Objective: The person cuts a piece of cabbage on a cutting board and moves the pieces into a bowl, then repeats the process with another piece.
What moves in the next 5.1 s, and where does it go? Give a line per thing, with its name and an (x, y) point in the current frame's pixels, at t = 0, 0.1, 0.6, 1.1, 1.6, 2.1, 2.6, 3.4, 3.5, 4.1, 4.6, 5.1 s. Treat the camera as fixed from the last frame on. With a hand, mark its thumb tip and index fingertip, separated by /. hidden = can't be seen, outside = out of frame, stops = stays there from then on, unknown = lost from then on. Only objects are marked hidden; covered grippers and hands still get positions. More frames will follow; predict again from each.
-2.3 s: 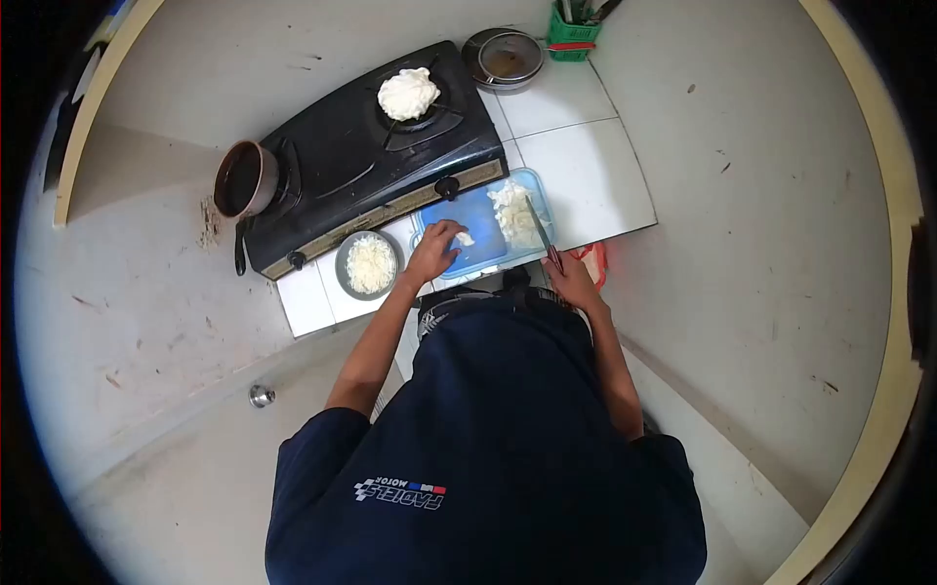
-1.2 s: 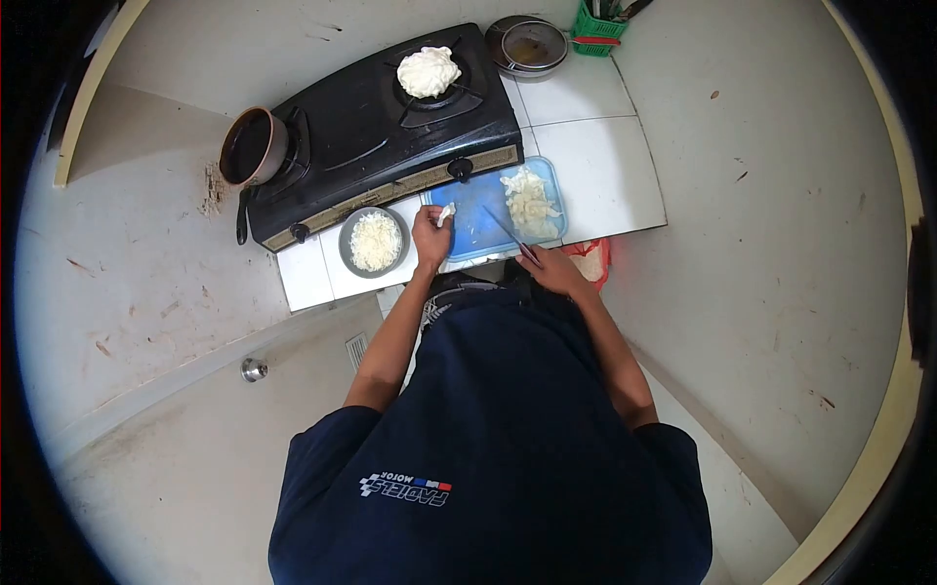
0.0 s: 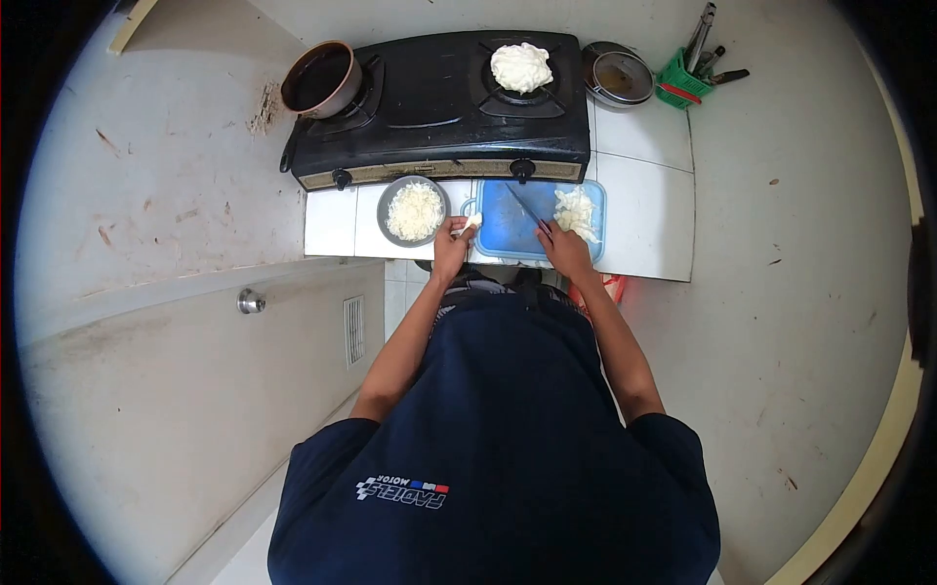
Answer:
kitchen knife: (530, 212) (529, 219) (529, 222) (529, 235) stops
small cabbage piece: (473, 221) (476, 221) (489, 213) (500, 219) (501, 219) (502, 219) (503, 219) (504, 206) stops
left hand: (474, 226)/(469, 221) (477, 225)/(472, 221) (492, 222)/(481, 215) (500, 225)/(497, 220) (497, 224)/(497, 216) (497, 227)/(495, 216) (503, 226)/(501, 215) (497, 210)/(499, 204) stops
right hand: (537, 232)/(548, 231) (539, 236)/(549, 234) (540, 243)/(551, 245) (538, 258)/(548, 263) (533, 257)/(544, 257) (537, 257)/(547, 261) (532, 260)/(544, 256) (529, 257)/(542, 254) (531, 257)/(544, 256) (526, 254)/(539, 252) (526, 247)/(538, 248) (530, 254)/(542, 258)

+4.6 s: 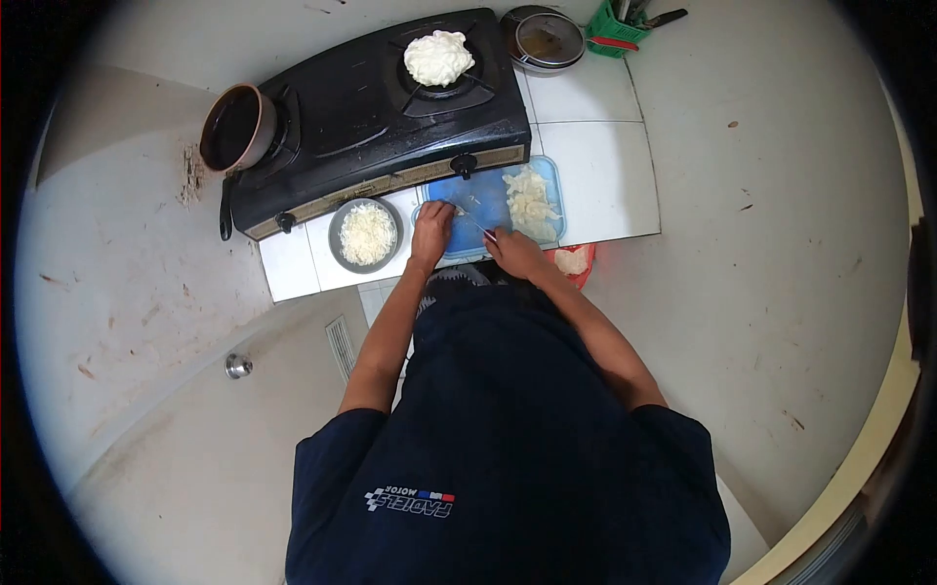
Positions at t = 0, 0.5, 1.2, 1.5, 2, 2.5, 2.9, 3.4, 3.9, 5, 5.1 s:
kitchen knife: (477, 225) (482, 224) (476, 222) (461, 213) (461, 211) (460, 212) (462, 213) (464, 214) (472, 221) (464, 216) (464, 216)

